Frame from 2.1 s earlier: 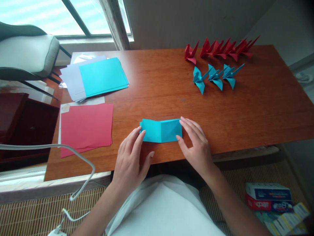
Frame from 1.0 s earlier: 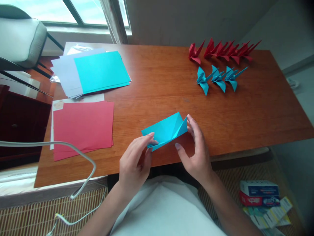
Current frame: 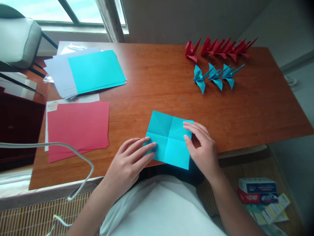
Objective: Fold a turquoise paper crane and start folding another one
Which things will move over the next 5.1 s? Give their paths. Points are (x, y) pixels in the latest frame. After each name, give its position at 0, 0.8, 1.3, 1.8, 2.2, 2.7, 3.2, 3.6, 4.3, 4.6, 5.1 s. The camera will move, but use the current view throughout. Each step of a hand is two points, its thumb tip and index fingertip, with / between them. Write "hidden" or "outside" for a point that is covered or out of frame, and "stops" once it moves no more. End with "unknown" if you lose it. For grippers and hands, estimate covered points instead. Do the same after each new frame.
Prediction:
creased turquoise origami paper square: (168, 138) (165, 138) (165, 138) (166, 138) (166, 138) (164, 135) (163, 135) (162, 135) (163, 135) (163, 136) (162, 138)
left hand: (144, 158)/(158, 155) (160, 155)/(162, 136) (160, 155)/(159, 134) (159, 153)/(159, 136) (160, 146)/(161, 136) (158, 144)/(159, 130) (153, 142)/(156, 128) (146, 138)/(156, 127) (154, 132)/(157, 116) (157, 129)/(157, 113) (156, 129)/(157, 114)
right hand: (187, 136)/(183, 128) (174, 144)/(173, 130) (183, 137)/(187, 120) (190, 134)/(189, 124) (188, 134)/(187, 126) (189, 130)/(187, 123) (184, 122)/(180, 120) (185, 122)/(180, 120) (180, 126)/(179, 119) (181, 129)/(178, 123) (176, 139)/(164, 131)

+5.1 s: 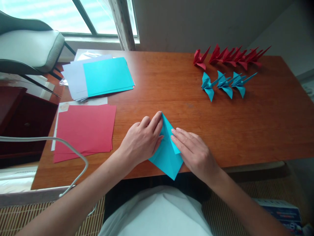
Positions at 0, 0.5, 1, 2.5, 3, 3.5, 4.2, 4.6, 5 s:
left hand: (161, 135)/(162, 120) (161, 135)/(161, 119) (161, 135)/(161, 119) (162, 146)/(167, 132) stops
right hand: (182, 147)/(169, 138) (174, 150)/(166, 144) (174, 150)/(166, 144) (187, 145)/(178, 138) (171, 122)/(169, 119) (163, 111)/(165, 114) (171, 159)/(167, 140) (179, 150)/(169, 144) (179, 150)/(170, 144)

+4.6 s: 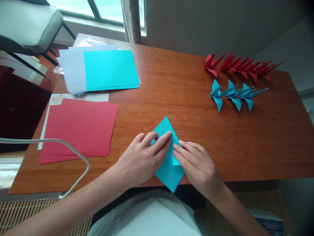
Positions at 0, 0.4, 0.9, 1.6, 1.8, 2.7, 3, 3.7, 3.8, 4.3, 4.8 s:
right hand: (182, 160)/(173, 153) (183, 160)/(173, 153) (178, 134)/(178, 133) (165, 112)/(171, 115) (169, 114)/(173, 118) (173, 128)/(179, 131) (168, 118)/(174, 120) (171, 127)/(179, 124) (174, 132)/(182, 129) (173, 128)/(180, 127) (164, 110)/(171, 111)

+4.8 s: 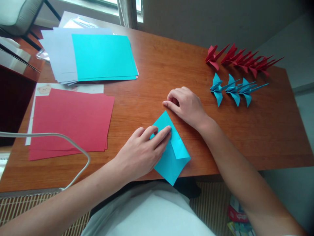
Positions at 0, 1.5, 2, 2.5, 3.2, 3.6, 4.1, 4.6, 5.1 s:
left hand: (161, 148)/(167, 137) (164, 148)/(165, 136) (163, 149)/(164, 139) (163, 149)/(164, 139) (163, 148)/(163, 139) (157, 139)/(152, 125) (152, 137)/(152, 136) (155, 145)/(157, 127) (152, 151)/(162, 128)
right hand: (163, 103)/(170, 105) (168, 99)/(174, 102) (185, 137)/(183, 126) (184, 134)/(185, 125) (179, 128)/(176, 118) (172, 135)/(170, 123) (170, 137)/(165, 124) (167, 131)/(165, 116) (166, 131)/(165, 115)

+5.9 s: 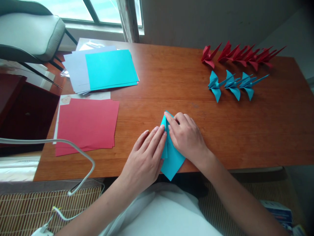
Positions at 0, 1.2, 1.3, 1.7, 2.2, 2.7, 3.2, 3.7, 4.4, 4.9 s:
left hand: (162, 155)/(168, 134) (167, 158)/(169, 136) stops
right hand: (171, 126)/(165, 113) (171, 126)/(164, 115) (171, 126)/(164, 115) (171, 126)/(164, 115) (170, 125)/(165, 113) (169, 125)/(165, 113) (170, 124)/(165, 112) (161, 125)/(164, 106) (171, 101)/(170, 93) (159, 125)/(159, 100)

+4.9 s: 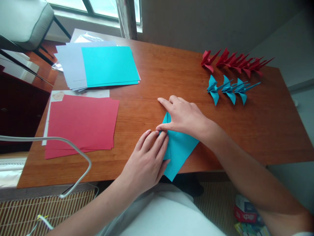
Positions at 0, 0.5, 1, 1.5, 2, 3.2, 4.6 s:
right hand: (160, 125)/(161, 101) (167, 107)/(164, 97) (159, 126)/(159, 98) (161, 128)/(153, 103) (164, 117)/(157, 97) (163, 125)/(165, 103) (161, 128)/(163, 104)

